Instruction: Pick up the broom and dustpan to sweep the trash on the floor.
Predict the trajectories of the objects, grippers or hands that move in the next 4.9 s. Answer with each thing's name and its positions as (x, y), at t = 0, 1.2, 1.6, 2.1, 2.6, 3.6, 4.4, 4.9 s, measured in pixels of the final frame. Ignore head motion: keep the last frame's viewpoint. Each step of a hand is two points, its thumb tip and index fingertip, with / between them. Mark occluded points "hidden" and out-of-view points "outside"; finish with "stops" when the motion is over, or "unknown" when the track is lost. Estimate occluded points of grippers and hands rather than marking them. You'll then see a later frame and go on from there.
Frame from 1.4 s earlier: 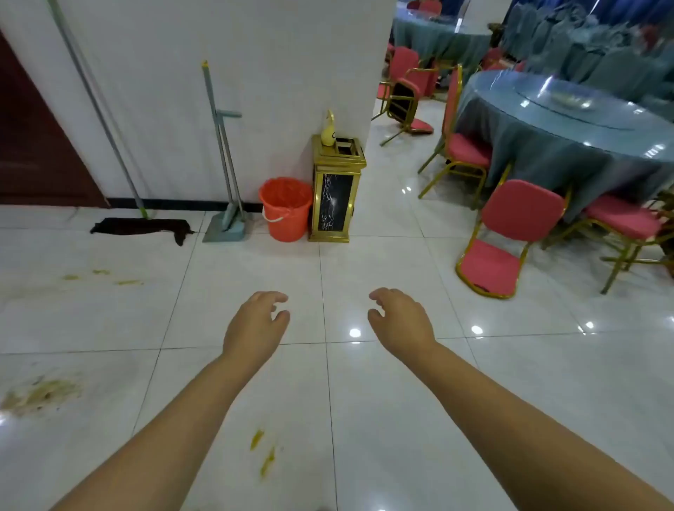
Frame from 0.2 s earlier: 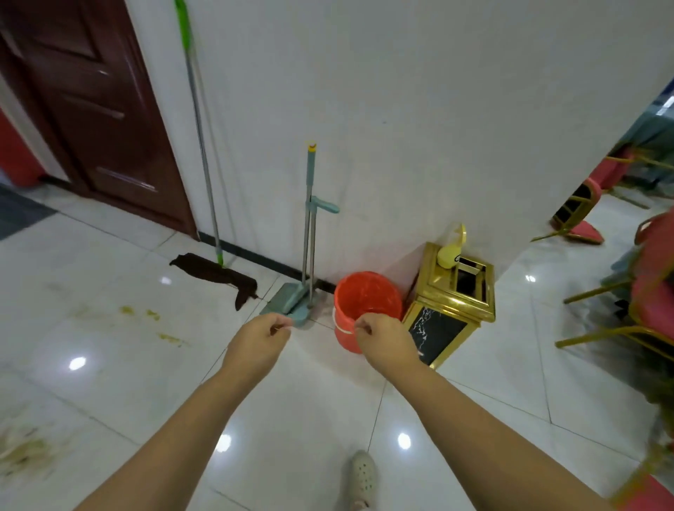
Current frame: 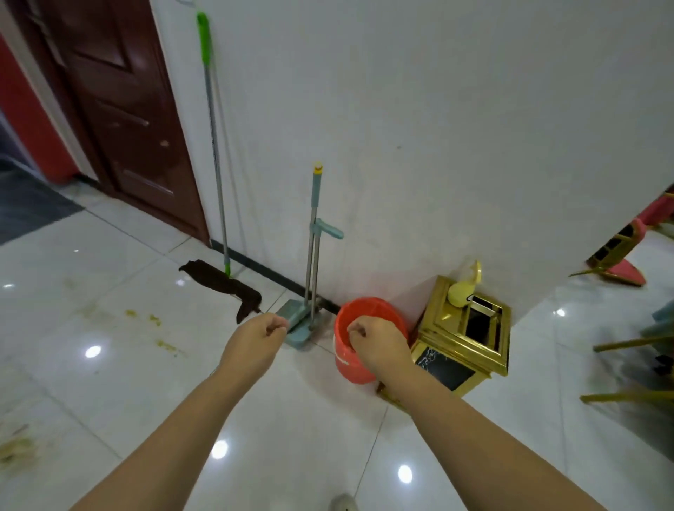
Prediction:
teal broom with yellow handle cap: (312, 248) (312, 248) (306, 256) (282, 268) (264, 275) (108, 362) outside (44, 469)
teal long-handled dustpan: (295, 319) (295, 319) (298, 227) (318, 251) (276, 251) (18, 391) outside outside
left hand: (282, 326)/(290, 322) (327, 222)/(328, 227) (330, 221)/(329, 222) (308, 228)/(310, 235) (281, 237)/(293, 249) (91, 328)/(115, 344) outside outside
right hand: (355, 330)/(348, 335) (357, 209)/(352, 213) (351, 204)/(346, 209) (329, 199)/(324, 201) (269, 213)/(280, 231) (94, 308)/(93, 315) outside (9, 396)/(9, 395)

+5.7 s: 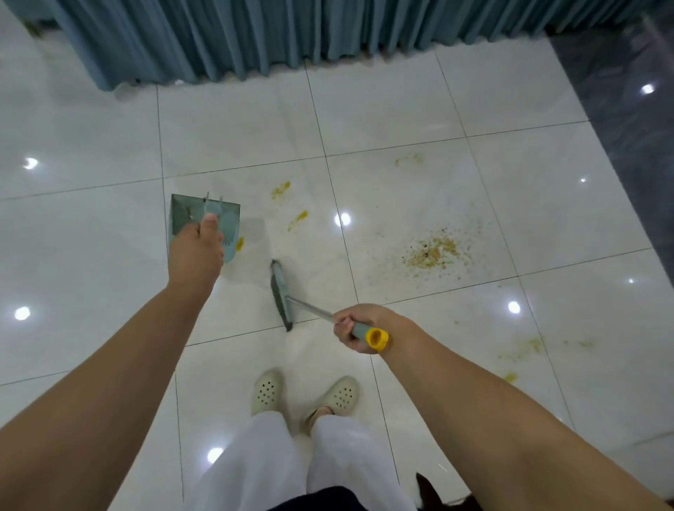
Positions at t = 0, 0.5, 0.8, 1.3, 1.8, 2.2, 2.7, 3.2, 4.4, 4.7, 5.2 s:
teal broom with yellow handle cap: (318, 312) (402, 291) (364, 313) (379, 332) (454, 309) (416, 254) (371, 184) (448, 177) (480, 109) (503, 108) (466, 88)
teal long-handled dustpan: (209, 223) (259, 224) (260, 231) (288, 256) (340, 234) (325, 165) (300, 82) (324, 63) (386, 11) outside outside
left hand: (208, 210)/(222, 238) (237, 211)/(251, 238) (239, 213)/(254, 239) (272, 229)/(286, 256) (319, 212)/(331, 238) (306, 140)/(318, 166) (291, 65)/(298, 91) (311, 49)/(318, 73) outside/(384, 21) outside/(403, 3) outside
right hand: (332, 321)/(335, 324) (415, 301)/(411, 302) (386, 328)/(387, 329) (398, 346)/(403, 351) (471, 325)/(475, 328) (433, 269)/(435, 271) (380, 196)/(381, 195) (459, 187)/(460, 187) (491, 117)/(492, 113) (513, 117)/(513, 112) (475, 97)/(475, 93)

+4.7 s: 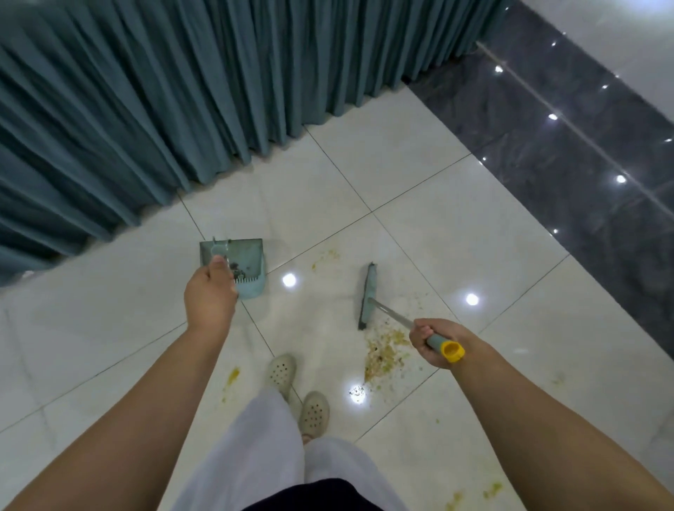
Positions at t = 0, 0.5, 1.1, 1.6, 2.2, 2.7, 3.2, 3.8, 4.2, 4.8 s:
teal broom with yellow handle cap: (398, 317) (350, 307) (405, 293) (418, 311) (426, 370) (463, 432) outside (503, 474) (479, 375) (477, 296)
teal long-handled dustpan: (236, 264) (235, 210) (313, 204) (346, 210) (385, 233) (402, 302) (414, 405) (399, 377) (392, 292) (403, 194)
left hand: (213, 253)/(230, 279) (229, 195)/(239, 223) (303, 189)/(301, 217) (344, 207)/(343, 229) (383, 228)/(380, 251) (407, 300)/(400, 317) (402, 380)/(407, 409) (386, 358)/(393, 386) (384, 270)/(389, 295) (395, 174)/(395, 191)
right hand: (413, 324)/(411, 326) (363, 314)/(361, 315) (419, 304)/(421, 306) (436, 330)/(432, 329) (439, 396)/(440, 396) (477, 455)/(482, 460) outside (523, 495)/(529, 510) (499, 393)/(503, 400) (502, 313)/(500, 313)

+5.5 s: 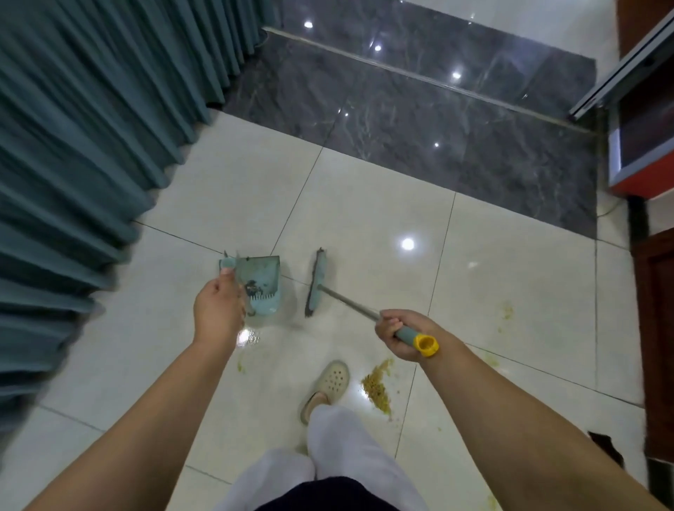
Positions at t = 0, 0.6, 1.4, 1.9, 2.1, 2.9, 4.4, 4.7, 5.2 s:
teal broom with yellow handle cap: (358, 308) (418, 263) (404, 202) (358, 155) (379, 156) (469, 168) (497, 166) (507, 136) (549, 101)
teal long-handled dustpan: (252, 282) (317, 194) (337, 107) (305, 65) (315, 65) (400, 59) (563, 41) (571, 35) (574, 33)
left hand: (224, 265)/(236, 289) (302, 177)/(313, 198) (322, 90)/(328, 110) (308, 57)/(310, 79) (318, 56)/(320, 78) (397, 51)/(392, 66) (561, 35)/(547, 41) (577, 25)/(551, 47) (582, 21)/(557, 45)
right hand: (379, 315)/(378, 317) (436, 271)/(436, 273) (420, 218)/(420, 217) (368, 165)/(371, 164) (391, 165)/(392, 163) (483, 178)/(483, 174) (499, 176)/(499, 171) (504, 145)/(506, 140) (548, 112)/(549, 105)

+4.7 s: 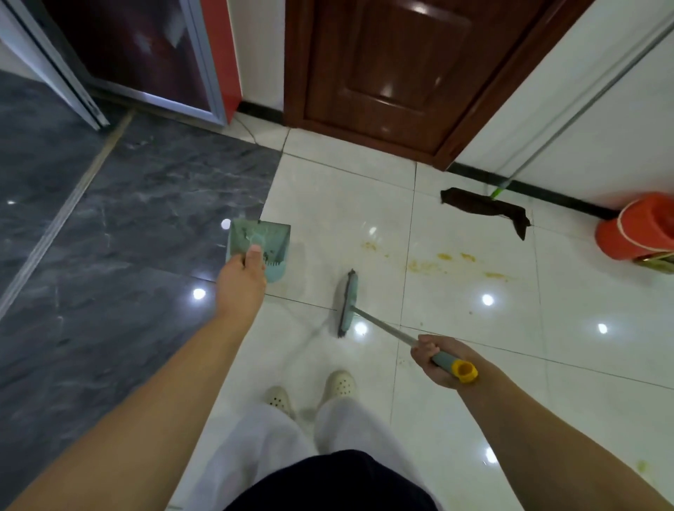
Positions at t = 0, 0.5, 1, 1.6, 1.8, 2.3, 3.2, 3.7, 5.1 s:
teal broom with yellow handle cap: (392, 331) (305, 257) (324, 215) (371, 291) (390, 320) (384, 350) (559, 428) (546, 399) (536, 314)
teal long-handled dustpan: (260, 247) (211, 219) (215, 183) (270, 190) (290, 206) (332, 237) (473, 326) (488, 323) (524, 220)
left hand: (254, 241)/(264, 269) (203, 211)/(216, 239) (219, 181)/(228, 204) (271, 190)/(269, 211) (292, 203)/(288, 227) (342, 233)/(328, 256) (468, 314)/(462, 337) (483, 317)/(474, 338) (525, 219)/(515, 236)
right hand: (417, 341)/(417, 341) (323, 261)/(323, 264) (342, 213)/(340, 215) (396, 308)/(392, 306) (415, 338)/(409, 336) (403, 376)/(403, 379) (579, 444)/(582, 450) (562, 412)/(566, 418) (550, 332)/(554, 332)

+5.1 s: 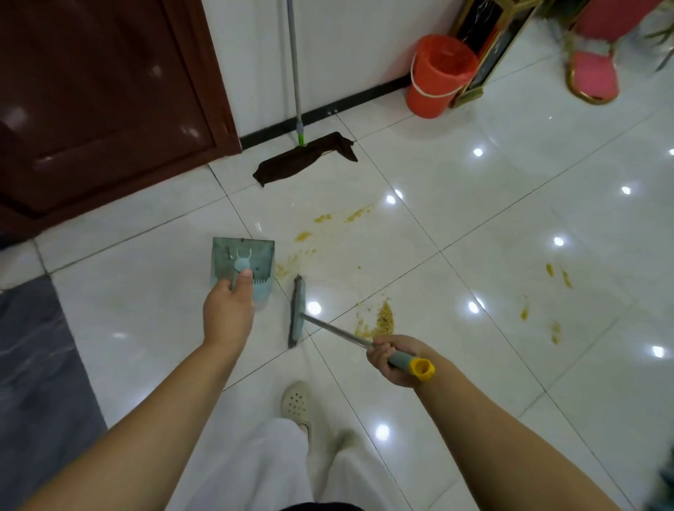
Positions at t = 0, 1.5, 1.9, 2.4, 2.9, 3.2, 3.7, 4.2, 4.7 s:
teal broom with yellow handle cap: (345, 335) (487, 269) (524, 225) (506, 182) (491, 217) (492, 257) (475, 334) (498, 342) (545, 276)
teal long-handled dustpan: (243, 268) (398, 219) (443, 196) (460, 169) (447, 186) (447, 220) (419, 266) (413, 264) (463, 230)
left hand: (242, 267)/(248, 292) (403, 216)/(404, 239) (448, 196)/(448, 216) (460, 172)/(464, 190) (453, 193)/(449, 214) (447, 221)/(451, 239) (424, 263)/(424, 285) (432, 259)/(420, 280) (462, 226)/(464, 245)
right hand: (371, 340)/(369, 347) (511, 276)/(511, 276) (541, 237)/(547, 238) (507, 191)/(502, 196) (503, 237)/(499, 239) (510, 277)/(505, 277) (509, 364)/(497, 354) (535, 373)/(518, 358) (555, 298)/(554, 302)

